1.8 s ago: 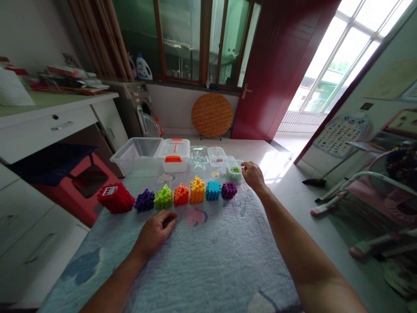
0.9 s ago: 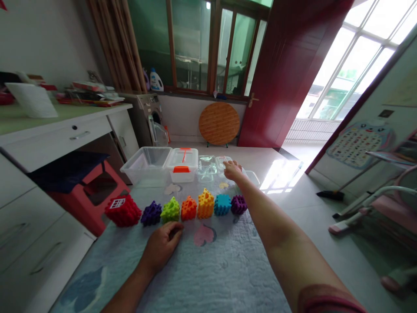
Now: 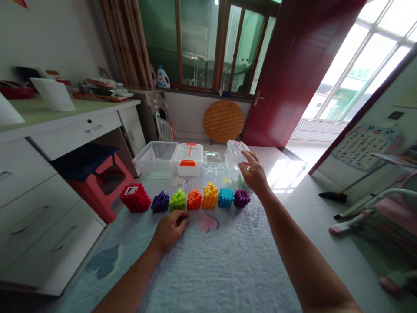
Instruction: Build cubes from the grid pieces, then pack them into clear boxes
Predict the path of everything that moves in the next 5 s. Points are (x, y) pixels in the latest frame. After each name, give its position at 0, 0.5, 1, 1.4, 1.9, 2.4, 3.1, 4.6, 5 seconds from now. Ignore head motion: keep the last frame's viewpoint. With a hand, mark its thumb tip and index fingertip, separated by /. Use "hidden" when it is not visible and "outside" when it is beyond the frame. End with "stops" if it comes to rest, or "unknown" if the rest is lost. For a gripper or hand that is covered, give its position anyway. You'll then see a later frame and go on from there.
small clear box with pink latches: (237, 157) (209, 235) (207, 242) (204, 239) (206, 238) (206, 238) (204, 239) stops
clear lid with pink handle: (239, 152) (210, 230) (207, 239) (203, 235) (205, 234) (205, 234) (203, 238) (255, 243) (255, 243)
left hand: (188, 220)/(190, 218) (182, 219)/(188, 209) (188, 221)/(189, 218) (189, 222)/(186, 222) (186, 221)/(191, 218) (183, 226)/(192, 222) (184, 225)/(191, 216) (188, 222)/(188, 217) (187, 220)/(188, 217)
right hand: (242, 164)/(240, 150) (217, 260)/(208, 241) (230, 244)/(227, 227) (225, 228)/(224, 222) (228, 227)/(225, 218) (227, 226)/(224, 215) (213, 248)/(218, 212) (247, 209)/(242, 189) (243, 204)/(234, 185)

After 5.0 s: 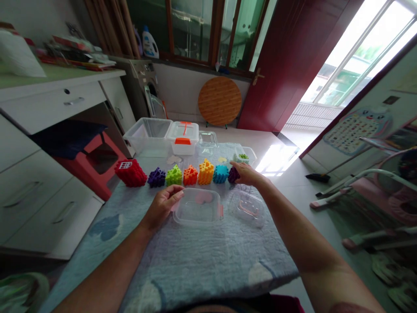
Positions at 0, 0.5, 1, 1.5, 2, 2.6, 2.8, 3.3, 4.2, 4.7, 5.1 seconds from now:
small clear box with pink latches: (197, 208) (198, 208) (196, 209) (197, 213) (197, 214) (199, 211) (199, 210) (199, 212) (196, 218) (198, 219) (196, 221)
stack of purple grid pieces: (234, 173) (233, 174) (236, 171) (192, 213) (188, 216) stops
stack of purple grid pieces: (233, 180) (233, 180) (233, 180) (233, 180) (233, 180) (233, 180) (233, 180) (233, 180) (232, 177) (226, 189) (198, 224)
left hand: (184, 192)/(185, 190) (183, 193)/(185, 191) (184, 193)/(185, 192) (185, 198)/(180, 202) (185, 198)/(180, 202) (186, 198)/(182, 201) (186, 197)/(183, 199) (184, 205)/(185, 194) (185, 205)/(188, 193) (188, 199)/(190, 193) (189, 199)/(190, 194)
right hand: (237, 181)/(229, 164) (237, 181)/(228, 163) (238, 179)/(230, 163) (197, 221)/(193, 214) (191, 221)/(190, 215) (209, 211)/(205, 218) (207, 212)/(203, 218) (216, 196)/(209, 196) (235, 185)/(229, 172) (230, 198)/(221, 187) (209, 231)/(199, 223)

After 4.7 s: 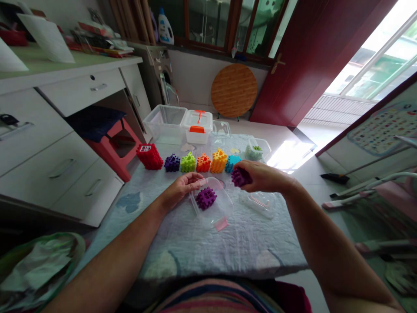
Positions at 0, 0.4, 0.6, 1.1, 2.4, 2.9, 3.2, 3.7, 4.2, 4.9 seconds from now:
small clear box with pink latches: (210, 203) (210, 205) (210, 204) (209, 204) (209, 201) (211, 198) (215, 193) (213, 194) (212, 194) (217, 195)
clear lid with pink handle: (258, 203) hidden hidden hidden (255, 196) (257, 193) (241, 190) (213, 190) (212, 192) (218, 191)
stack of purple grid pieces: (240, 177) (211, 207) (208, 210) (209, 213) (231, 201) stops
left hand: (203, 183)/(203, 179) (203, 184)/(204, 180) (203, 184)/(204, 180) (204, 184)/(204, 180) (198, 184)/(199, 177) (193, 190)/(198, 180) (194, 192)/(198, 183) (197, 190)/(199, 185) (203, 186)/(200, 186) (205, 186)/(201, 177)
right hand: (243, 186)/(235, 175) (222, 215)/(212, 207) (222, 218)/(213, 210) (216, 211)/(214, 212) (254, 207)/(258, 181) (254, 206)/(258, 181) (239, 210)/(239, 178) (209, 212)/(210, 181) (210, 211)/(211, 181) (227, 206)/(244, 178)

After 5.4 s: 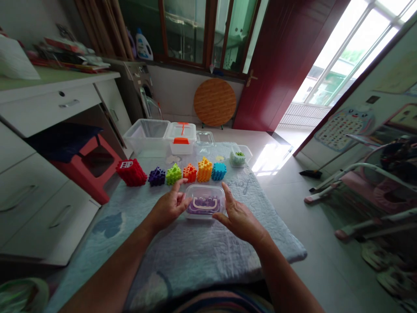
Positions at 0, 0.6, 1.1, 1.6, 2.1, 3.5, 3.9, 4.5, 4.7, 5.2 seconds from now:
small clear box with pink latches: (205, 204) (206, 204) (212, 204) (253, 174) (250, 172) stops
clear lid with pink handle: (205, 199) (206, 199) (212, 200) (255, 170) (251, 169) stops
clear takeaway container: (205, 142) (205, 142) (205, 142) (205, 142) (205, 142) (205, 142) (208, 140) (216, 136) (220, 138) (193, 209)
clear takeaway container lid: (205, 137) (205, 137) (205, 137) (205, 137) (205, 137) (205, 137) (209, 135) (216, 132) (221, 133) (193, 205)
left hand: (191, 199)/(188, 182) (189, 194)/(188, 181) (188, 189)/(188, 184) (192, 195)/(191, 189) (191, 196)/(191, 192) (181, 189)/(180, 189) (180, 189)/(180, 189) (181, 188)/(181, 188) (179, 186)/(180, 187) (166, 179)/(178, 180)
right hand: (215, 215)/(223, 182) (221, 192)/(225, 183) (228, 195)/(232, 199) (267, 175)/(269, 182) (261, 174)/(263, 181) (215, 142)/(215, 144) unknown

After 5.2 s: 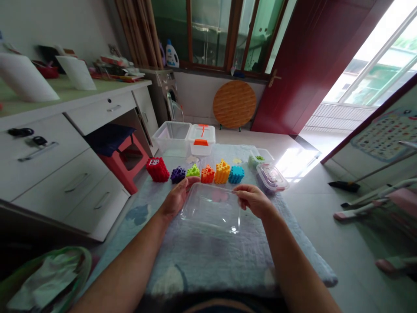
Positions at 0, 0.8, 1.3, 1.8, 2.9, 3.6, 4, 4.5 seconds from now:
clear takeaway container: (211, 210) (199, 213) (204, 213) (208, 212) (205, 210) stops
clear takeaway container lid: (211, 206) (198, 209) (261, 214) (266, 228) (253, 217) stops
stack of blue grid pieces: (237, 172) (237, 172) (237, 172) (237, 172) (235, 173) (235, 178) (196, 210) (193, 212)
left hand: (187, 178)/(197, 180) (190, 179)/(197, 182) (193, 183)/(195, 183) (194, 187)/(194, 191) (190, 181)/(191, 185) (193, 183)/(193, 186) (194, 187)/(193, 191) (194, 187)/(194, 191)
right hand: (236, 193)/(233, 194) (214, 236)/(209, 184) (278, 244)/(273, 207) (265, 248)/(260, 211) (237, 180)/(232, 161) (236, 188)/(228, 169) (200, 220)/(195, 208) (207, 219)/(201, 203)

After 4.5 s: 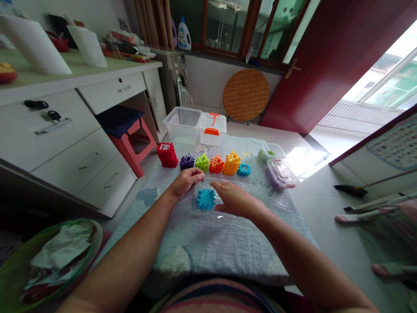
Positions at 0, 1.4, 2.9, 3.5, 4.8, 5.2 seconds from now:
clear takeaway container lid: (274, 210) (274, 210) (274, 210) (274, 210) (272, 211) (224, 200)
stack of blue grid pieces: (244, 170) (251, 170) (219, 202) (214, 202) (229, 202) (229, 202)
left hand: (205, 176)/(204, 179) (206, 176)/(205, 179) (207, 176)/(205, 179) (207, 176)/(205, 179) (203, 177)/(199, 179) (200, 168)/(201, 177)
right hand: (216, 207)/(210, 191) (250, 179)/(248, 166) (223, 208)/(221, 197) (210, 206)/(207, 192) (274, 233)/(278, 198) (236, 233)/(238, 187)

